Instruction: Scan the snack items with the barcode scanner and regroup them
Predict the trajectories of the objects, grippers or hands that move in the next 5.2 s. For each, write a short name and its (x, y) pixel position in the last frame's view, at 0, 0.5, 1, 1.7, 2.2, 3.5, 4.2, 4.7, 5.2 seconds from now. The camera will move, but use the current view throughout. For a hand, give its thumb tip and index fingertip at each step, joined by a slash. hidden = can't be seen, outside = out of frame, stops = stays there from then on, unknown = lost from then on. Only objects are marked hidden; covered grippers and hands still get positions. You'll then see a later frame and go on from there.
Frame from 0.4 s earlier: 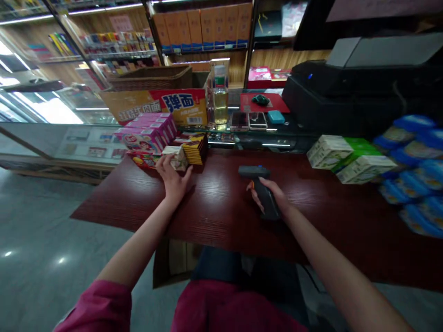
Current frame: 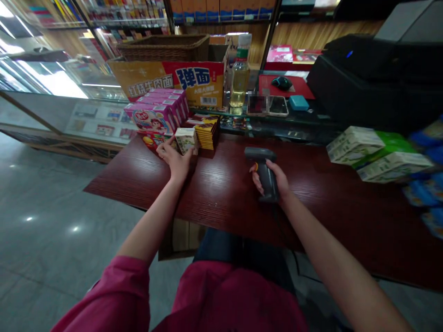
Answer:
dark gray barcode scanner: (265, 172) (265, 171) (304, 164) (299, 164) (318, 162) (411, 188) (316, 180) (287, 167) (285, 172)
white and green drink carton: (186, 141) (207, 150) (262, 140) (263, 136) (268, 143) (355, 159) (361, 158) stops
yellow and brown snack packet: hidden hidden hidden hidden hidden hidden (206, 123) (221, 131) (255, 144)
left hand: (192, 149)/(173, 139) (209, 156)/(201, 144) (261, 149)/(254, 136) (268, 135)/(261, 136) (271, 146)/(269, 133) (352, 165)/(345, 157) (233, 150)/(238, 136) (214, 138)/(219, 131) (251, 143)/(249, 141)
right hand: (263, 159)/(252, 170) (266, 158)/(254, 169) (308, 150)/(292, 161) (301, 154)/(286, 163) (324, 150)/(303, 158) (437, 177)/(394, 178) (318, 170)/(301, 179) (289, 156)/(276, 166) (283, 161)/(273, 171)

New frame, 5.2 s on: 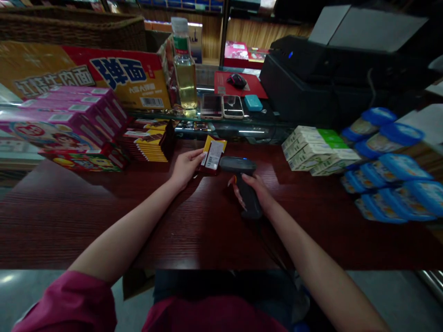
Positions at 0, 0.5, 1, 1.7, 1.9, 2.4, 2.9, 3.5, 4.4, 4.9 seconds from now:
dark gray barcode scanner: (244, 184) (242, 185) (246, 184) (314, 183) (311, 184) (304, 185) (287, 189) (249, 180) (239, 194) (243, 191)
yellow and brown snack packet: (213, 153) (214, 157) (210, 152) (271, 162) (274, 149) (275, 147) (269, 148) stops
yellow and brown snack packet: hidden hidden hidden hidden hidden hidden (143, 133) (163, 147) (207, 171) (208, 169)
left hand: (208, 153)/(208, 148) (209, 156)/(209, 151) (204, 155)/(203, 148) (268, 178)/(272, 164) (274, 166)/(274, 153) (272, 168)/(278, 152) (185, 163)/(196, 145) (151, 150)/(160, 137) (205, 166)/(207, 166) (203, 165)/(204, 161)
right hand: (240, 174)/(233, 183) (234, 175)/(229, 185) (243, 173)/(235, 181) (317, 172)/(296, 179) (315, 172)/(295, 179) (306, 174)/(287, 182) (288, 175)/(272, 185) (249, 168)/(237, 180) (232, 186)/(228, 194) (239, 182)/(233, 190)

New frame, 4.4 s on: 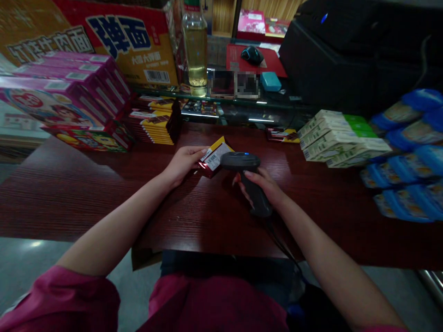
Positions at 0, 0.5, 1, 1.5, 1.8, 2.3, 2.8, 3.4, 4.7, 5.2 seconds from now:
dark gray barcode scanner: (249, 181) (254, 178) (338, 150) (335, 149) (331, 148) (308, 154) (268, 171) (266, 172) (288, 159) (346, 150)
yellow and brown snack packet: (215, 155) (217, 152) (296, 151) (301, 132) (299, 129) (290, 130) (290, 130) (290, 130) (290, 130) hidden
yellow and brown snack packet: hidden hidden hidden hidden hidden (157, 113) (155, 116) (195, 134) (247, 142) (317, 127)
left hand: (213, 150)/(215, 150) (211, 148)/(212, 145) (272, 160)/(288, 156) (279, 146)/(293, 139) (280, 142)/(292, 134) (255, 155)/(263, 152) (167, 133)/(156, 105) (183, 135)/(185, 132) (232, 146)/(233, 140) (279, 145)/(292, 138)
right hand: (242, 172)/(237, 181) (251, 167)/(242, 176) (360, 132)/(325, 141) (357, 134)/(324, 141) (350, 133)/(318, 141) (320, 137)/(293, 148) (267, 158)/(253, 169) (266, 160)/(251, 169) (294, 145)/(272, 155) (371, 134)/(333, 142)

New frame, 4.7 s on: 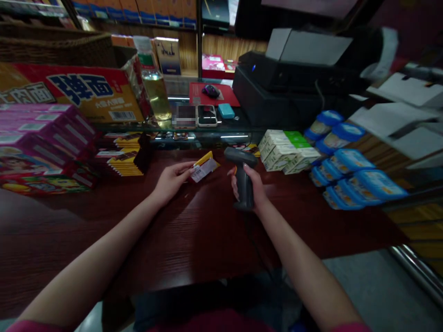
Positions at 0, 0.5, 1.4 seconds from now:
dark gray barcode scanner: (243, 175) (284, 162) (229, 184)
yellow and brown snack packet: (204, 167) (260, 147) (239, 153)
left hand: (197, 169)/(200, 163) (241, 162)/(251, 155) (171, 168)/(182, 152)
right hand: (244, 164)/(232, 173) (295, 149)/(276, 156) (228, 172)/(219, 182)

